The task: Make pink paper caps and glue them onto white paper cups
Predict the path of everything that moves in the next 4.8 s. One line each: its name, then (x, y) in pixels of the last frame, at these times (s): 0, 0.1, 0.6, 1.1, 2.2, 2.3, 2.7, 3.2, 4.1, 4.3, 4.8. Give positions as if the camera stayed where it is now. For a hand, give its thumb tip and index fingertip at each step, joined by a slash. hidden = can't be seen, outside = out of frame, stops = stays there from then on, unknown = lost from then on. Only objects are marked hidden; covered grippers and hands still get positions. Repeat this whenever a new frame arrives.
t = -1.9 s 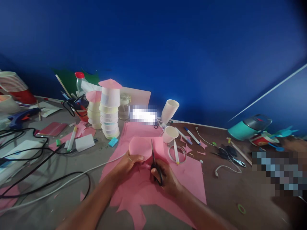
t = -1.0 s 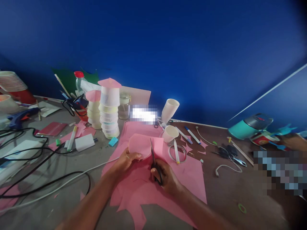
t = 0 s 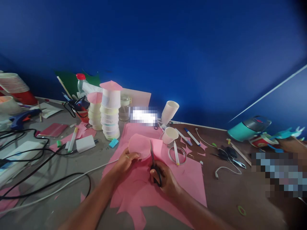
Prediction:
left hand: (140, 155)/(137, 156) (140, 154)/(137, 154) (143, 148)/(142, 152) (148, 149)/(143, 156) (149, 154)/(148, 159) (149, 154)/(148, 159) (149, 153)/(147, 159) (150, 154)/(148, 158) (150, 154)/(146, 160) stops

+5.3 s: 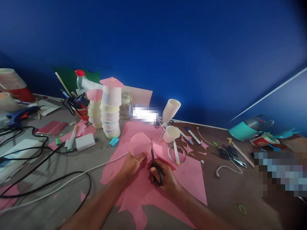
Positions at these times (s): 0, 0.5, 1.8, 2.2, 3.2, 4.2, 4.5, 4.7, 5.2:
pink paper circle: (140, 144) (139, 144) (137, 144) (140, 145) (141, 146) (148, 157) (150, 162) (153, 156) (143, 149)
black-handled scissors: (154, 164) (154, 164) (155, 163) (154, 163) (154, 163) (168, 153) (168, 155) (170, 154) (161, 160)
left hand: (149, 152)/(146, 157) (148, 151)/(144, 156) (143, 153)/(138, 159) (145, 155)/(140, 161) (146, 156)/(140, 160) (148, 168)/(150, 162) (150, 169)/(150, 164) (154, 160)/(158, 157) (149, 155)/(148, 152)
right hand: (151, 167)/(150, 169) (151, 167)/(149, 169) (152, 167)/(150, 167) (149, 167)/(149, 167) (148, 167)/(150, 167) (159, 156)/(163, 150) (157, 158)/(162, 153) (161, 155)/(165, 152) (153, 162)/(155, 158)

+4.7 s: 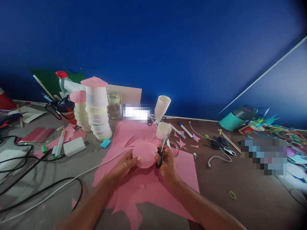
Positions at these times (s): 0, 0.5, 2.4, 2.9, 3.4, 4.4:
pink paper circle: (145, 155) (134, 148) (135, 149) hidden hidden (130, 147)
black-handled scissors: (161, 151) (153, 158) (149, 159) stops
left hand: (145, 159)/(149, 154) (141, 154)/(140, 151) (142, 155)/(138, 156) unknown
right hand: (153, 153)/(157, 149) (144, 160)/(147, 156) (141, 164)/(145, 163) (140, 166)/(144, 165) (139, 167)/(144, 165) (139, 169)/(144, 167)

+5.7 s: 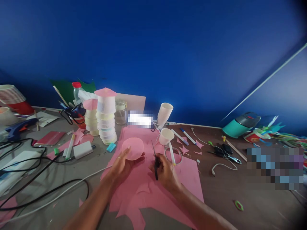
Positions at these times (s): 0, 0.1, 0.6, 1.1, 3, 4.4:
pink paper circle: (133, 148) (133, 149) (125, 144) hidden (146, 156) hidden
black-handled scissors: (156, 160) (155, 161) (153, 162) (159, 158) (159, 168) (159, 168)
white marker with yellow end: (172, 153) (172, 153) (172, 153) (172, 153) (172, 153) (145, 179)
left hand: (133, 146)/(138, 147) (132, 144)/(139, 146) (123, 140)/(126, 140) unknown
right hand: (148, 165)/(153, 157) (149, 165)/(153, 155) (157, 164)/(155, 151) (157, 166)/(154, 157) (174, 154)/(166, 147) (148, 189)/(141, 182)

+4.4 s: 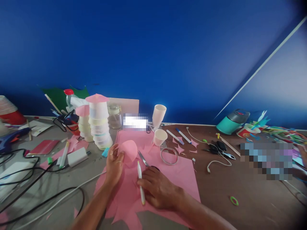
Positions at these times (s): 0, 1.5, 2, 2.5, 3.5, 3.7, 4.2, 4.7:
pink paper circle: hidden (129, 152) (140, 160) (147, 168) (147, 174) stops
black-handled scissors: (146, 164) (146, 179) (158, 157) (160, 161) stops
white marker with yellow end: (141, 182) (149, 169) (159, 157) (158, 161) (165, 160) (160, 165) (157, 166) (154, 170)
right hand: (145, 192)/(137, 186) (152, 180)/(144, 169) (159, 161)/(153, 153) (155, 162)/(151, 158) (158, 162)/(162, 166) (154, 167)/(157, 171) (152, 170)/(152, 173) (152, 172)/(149, 175)

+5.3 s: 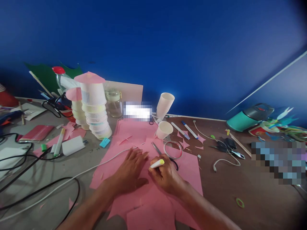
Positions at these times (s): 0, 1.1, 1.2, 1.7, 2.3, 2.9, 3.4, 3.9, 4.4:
pink paper circle: (147, 169) (147, 169) (147, 169) (147, 169) (147, 169) (147, 169) (147, 169) (147, 169) (151, 164)
white marker with yellow end: (156, 164) (173, 156) (177, 152) (180, 140) (173, 145) stops
left hand: (144, 179)/(151, 156) (137, 155)/(139, 152) (140, 158)/(142, 154) (144, 165)/(145, 158) (142, 163)/(144, 159) (141, 168)/(144, 156) (141, 167)/(143, 157) (137, 162)/(142, 161) (144, 158)/(142, 154)
right hand: (153, 167)/(151, 170) (169, 152)/(164, 145) (171, 149)/(170, 139) (175, 143)/(173, 135) (171, 145)/(168, 143) (151, 169)/(148, 160) (151, 169)/(147, 161) (150, 168)/(147, 155) (155, 162)/(151, 156)

